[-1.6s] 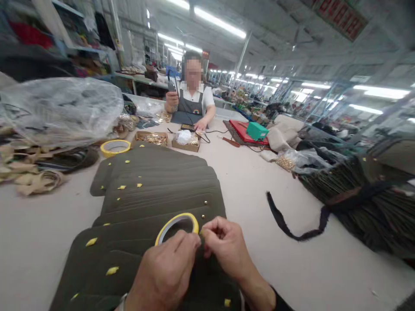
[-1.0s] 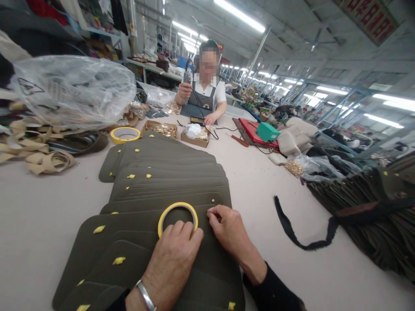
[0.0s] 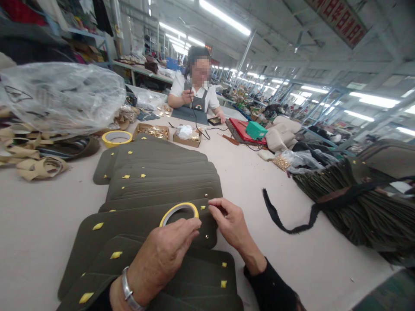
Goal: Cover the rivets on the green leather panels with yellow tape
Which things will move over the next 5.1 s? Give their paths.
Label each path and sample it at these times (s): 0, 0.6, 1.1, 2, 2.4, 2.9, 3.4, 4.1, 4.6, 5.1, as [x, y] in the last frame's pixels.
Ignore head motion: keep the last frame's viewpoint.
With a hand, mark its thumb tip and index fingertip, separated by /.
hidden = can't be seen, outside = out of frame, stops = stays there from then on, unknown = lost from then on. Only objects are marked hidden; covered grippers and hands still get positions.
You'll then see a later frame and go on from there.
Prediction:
yellow tape roll: [179, 220] [181, 224] [176, 225] [175, 227] [167, 228] [163, 225] [181, 219] [187, 224] [183, 218] [177, 218]
green leather panel: [146, 225] [146, 225] [146, 225] [146, 225] [142, 227] [145, 230] [150, 232] stops
left hand: [194, 234]/[202, 225] [195, 239]/[201, 239] [190, 241]/[193, 247] [182, 243]/[192, 248] [177, 242]/[187, 248] [179, 237]/[183, 244] [196, 234]/[201, 226] [203, 241]/[205, 242] [200, 235]/[204, 236] [187, 235]/[192, 239]
right hand: [211, 208]/[206, 206] [207, 237]/[201, 242] [208, 233]/[207, 238] [208, 239]/[203, 242] [205, 218]/[201, 213] [204, 231]/[199, 223] [216, 219]/[212, 217] [214, 239]/[207, 243] [216, 220]/[215, 224] [212, 221]/[209, 225]

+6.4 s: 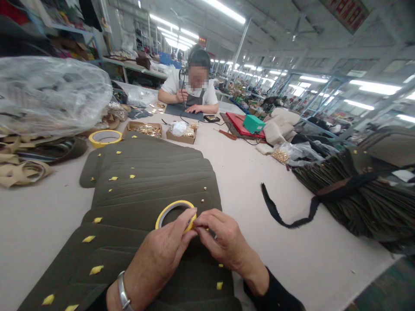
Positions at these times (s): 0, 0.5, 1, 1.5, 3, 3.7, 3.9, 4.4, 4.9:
yellow tape roll: [176, 219] [170, 215] [175, 218] [174, 219] [175, 213] [174, 218] [183, 215] [173, 206] [175, 209]
left hand: [193, 233]/[195, 211] [188, 226]/[192, 232] [187, 235]/[193, 239] [184, 237]/[191, 239] [188, 227]/[190, 209] [192, 228]/[196, 230] [198, 233]/[200, 243] [188, 218]/[191, 221] [189, 223]/[192, 227]
right hand: [200, 229]/[193, 229] [200, 223]/[196, 228] [205, 201]/[202, 205] [206, 204]/[202, 206] [210, 223]/[203, 218] [205, 232]/[198, 234] [212, 213]/[210, 217] [214, 208]/[215, 212] [214, 218]/[209, 222]

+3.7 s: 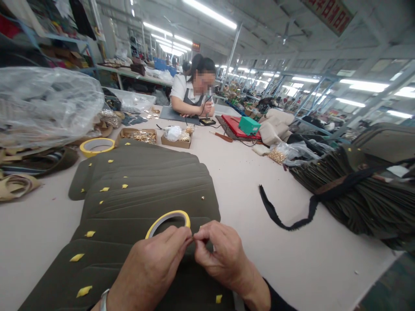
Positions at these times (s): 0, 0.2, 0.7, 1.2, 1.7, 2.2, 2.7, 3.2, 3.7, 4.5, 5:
yellow tape roll: [168, 229] [176, 225] [168, 215] [170, 218] [170, 217] [173, 218] [175, 218] [174, 218] [171, 219] stops
left hand: [186, 239]/[191, 240] [193, 245]/[196, 254] [184, 227]/[187, 230] [185, 232]/[188, 236] [185, 231]/[188, 234] [190, 232]/[197, 227] [191, 235]/[196, 214] [189, 230]/[193, 238] [181, 235]/[190, 237] [181, 233]/[188, 237] [190, 232]/[198, 211]
right hand: [201, 242]/[193, 245] [208, 221]/[207, 225] [211, 214]/[212, 219] [211, 225]/[206, 229] [213, 229]/[208, 233] [209, 227]/[206, 232] [200, 230]/[192, 234] [201, 212]/[202, 216] [204, 204]/[200, 207] [204, 203]/[201, 206] [202, 225]/[195, 219]

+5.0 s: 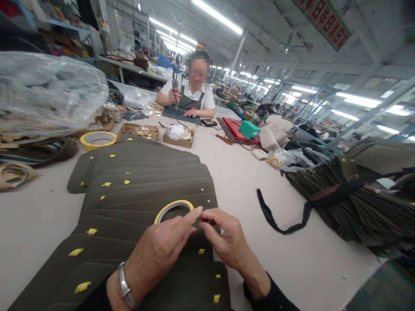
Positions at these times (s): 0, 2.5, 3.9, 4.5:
right hand: [204, 226]/[198, 218] [214, 215]/[215, 222] [213, 227]/[210, 234] [211, 256]/[206, 264]

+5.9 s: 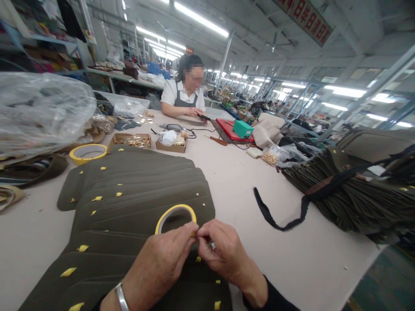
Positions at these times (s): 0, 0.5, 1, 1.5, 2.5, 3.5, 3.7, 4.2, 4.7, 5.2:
yellow tape roll: [176, 223] [172, 217] [172, 218] [171, 219] [173, 223] [170, 218] [170, 219] [168, 218] stops
right hand: [204, 237]/[197, 243] [206, 209]/[206, 214] [204, 208]/[198, 210] [213, 208]/[208, 210] [209, 227]/[203, 227] [195, 221]/[195, 223] [199, 205]/[201, 208] [199, 201]/[197, 203] [201, 203]/[196, 205] [202, 210]/[197, 207]

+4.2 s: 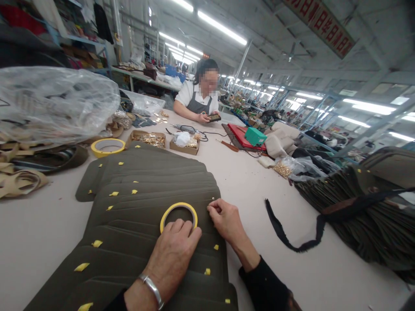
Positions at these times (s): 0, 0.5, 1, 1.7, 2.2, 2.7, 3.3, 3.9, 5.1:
yellow tape roll: [179, 221] [178, 222] [181, 224] [182, 227] [180, 227] [180, 227] [180, 226] [180, 227] [161, 222]
left hand: [190, 237]/[195, 241] [189, 235]/[195, 239] [198, 242]/[205, 222] [197, 242]/[200, 247] [190, 247]/[195, 251] [191, 246]/[196, 250] [191, 246]/[196, 249] [190, 245]/[196, 249] [176, 241]/[187, 232]
right hand: [211, 207]/[209, 209] [213, 210]/[208, 211] [216, 219]/[211, 215] [210, 243]/[204, 249] [216, 235]/[214, 238] [215, 234]/[214, 237] [214, 235]/[211, 238] [216, 241]/[213, 247] [201, 219]/[196, 209]

